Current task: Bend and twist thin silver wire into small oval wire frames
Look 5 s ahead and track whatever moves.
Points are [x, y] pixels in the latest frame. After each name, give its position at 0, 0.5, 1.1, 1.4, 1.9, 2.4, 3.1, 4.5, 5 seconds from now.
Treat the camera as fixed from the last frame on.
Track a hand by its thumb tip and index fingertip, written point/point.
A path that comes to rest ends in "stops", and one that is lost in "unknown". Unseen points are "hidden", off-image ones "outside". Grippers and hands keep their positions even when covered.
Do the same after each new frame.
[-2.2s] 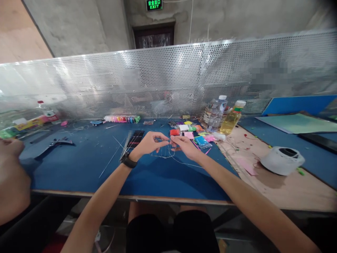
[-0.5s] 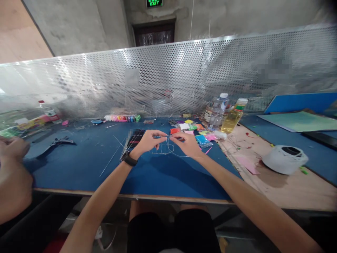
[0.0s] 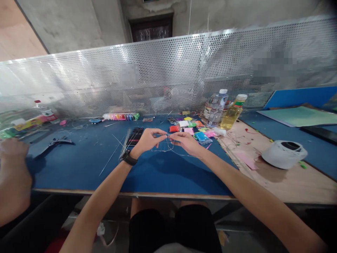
right hand: [171, 136]/[169, 137] [171, 141]/[169, 135] [172, 140]/[168, 140] [171, 137]/[170, 140] [171, 138]/[174, 143] [171, 138]/[170, 142] [172, 141]/[171, 145] [175, 141]/[176, 143] [177, 138]/[175, 138]

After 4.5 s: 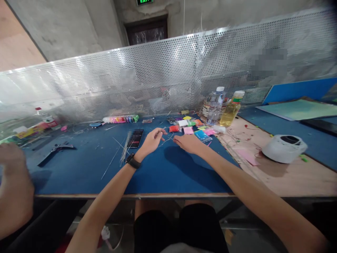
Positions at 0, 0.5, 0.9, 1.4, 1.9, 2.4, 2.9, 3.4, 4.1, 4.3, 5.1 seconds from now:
left hand: [163, 132]/[166, 133] [165, 133]/[166, 135] [164, 130]/[165, 134] [167, 133]/[165, 135] [166, 134]/[161, 139] [162, 134]/[163, 142] [163, 129]/[162, 136] [159, 127]/[160, 134] [163, 129]/[162, 133] [164, 130]/[164, 133] [165, 131]/[166, 130]
right hand: [175, 141]/[176, 143] [176, 137]/[175, 138] [171, 138]/[170, 139] [172, 135]/[171, 137] [169, 138]/[168, 140] [172, 136]/[171, 138] [172, 134]/[171, 135] [171, 135]/[171, 131] [172, 134]/[170, 131] [172, 134]/[172, 126] [175, 131]/[173, 122]

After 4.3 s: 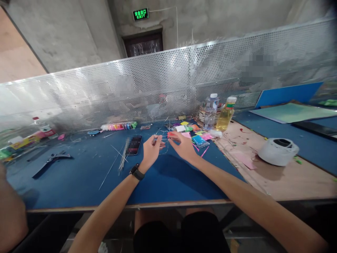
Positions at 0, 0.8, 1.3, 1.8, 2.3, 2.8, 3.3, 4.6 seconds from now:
oval silver wire frame: [162, 141] [165, 141] [166, 143] [167, 152] [165, 151] stops
left hand: [162, 136]/[162, 139] [163, 137]/[164, 136] [165, 139]/[167, 138] [164, 141]/[164, 141] [163, 142]/[165, 143] [161, 141]/[157, 145] [159, 142]/[156, 148] [158, 143]/[157, 148]
right hand: [170, 140]/[170, 133] [173, 137]/[171, 128] [172, 137]/[169, 130] [170, 142]/[166, 142] [170, 143]/[170, 143] [172, 141]/[176, 145] [169, 145]/[170, 146] [165, 143]/[170, 148]

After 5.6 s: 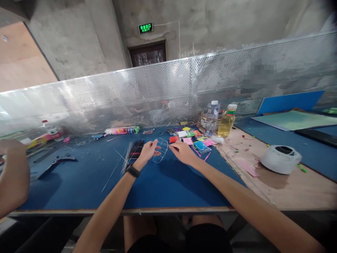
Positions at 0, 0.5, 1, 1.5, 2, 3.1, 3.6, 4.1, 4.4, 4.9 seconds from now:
oval silver wire frame: [161, 150] [162, 148] [162, 147] [161, 146] [163, 148] [163, 151] [163, 150] [163, 147] stops
left hand: [158, 140]/[158, 146] [161, 141]/[161, 142] [162, 142]/[162, 141] [163, 142]/[163, 141] [159, 138]/[163, 142] [164, 143]/[164, 144] [164, 143]/[163, 144] [163, 142]/[164, 142] [166, 145]/[165, 142] [166, 144]/[165, 143]
right hand: [170, 146]/[170, 150] [173, 145]/[170, 144] [172, 142]/[169, 137] [169, 148]/[167, 139] [171, 144]/[170, 139] [165, 152]/[160, 150] [166, 152]/[161, 152] [169, 150]/[165, 150] [172, 147]/[169, 145] [174, 143]/[173, 132]

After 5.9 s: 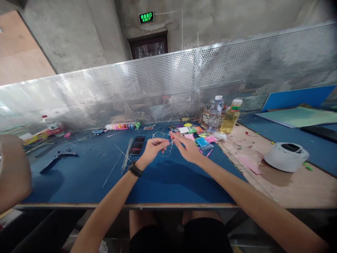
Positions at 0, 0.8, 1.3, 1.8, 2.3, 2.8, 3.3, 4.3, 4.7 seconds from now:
left hand: [168, 144]/[169, 143] [168, 142]/[168, 141] [167, 142]/[168, 141] [168, 142]/[168, 142] [166, 141]/[167, 140] [166, 143]/[166, 140] [164, 143]/[163, 137] [167, 142]/[165, 142] [169, 142]/[167, 142]
right hand: [175, 141]/[170, 132] [174, 138]/[171, 137] [170, 143]/[168, 137] [170, 141]/[167, 138] [171, 140]/[167, 139] [172, 139]/[167, 139] [172, 143]/[167, 142] [172, 139]/[175, 145] [173, 138]/[172, 139]

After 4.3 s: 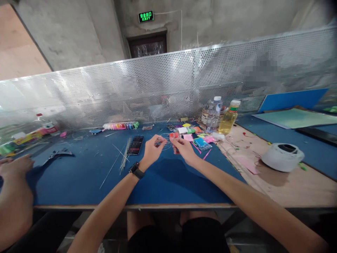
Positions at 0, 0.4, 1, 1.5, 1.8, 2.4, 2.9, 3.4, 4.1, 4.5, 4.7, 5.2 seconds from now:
oval silver wire frame: [166, 143] [167, 139] [167, 140] [161, 140] [164, 144] [167, 155] [173, 156] [172, 157] [171, 153] [169, 149] [169, 148] [169, 146]
left hand: [166, 142]/[164, 142] [168, 142]/[166, 142] [167, 142]/[164, 143] [162, 139]/[157, 139] [165, 141]/[161, 136] [165, 148]/[164, 146] [170, 151]/[168, 151] [168, 146]/[170, 147] [166, 143]/[167, 142] [164, 141]/[165, 140] [163, 141]/[163, 139] [166, 145]/[164, 141]
right hand: [171, 139]/[174, 145] [173, 138]/[171, 139] [174, 137]/[172, 140] [174, 139]/[177, 145] [173, 143]/[171, 136] [172, 151]/[171, 151] [174, 148]/[172, 148] [171, 148]/[169, 144] [171, 143]/[168, 143] [172, 144]/[166, 139] stops

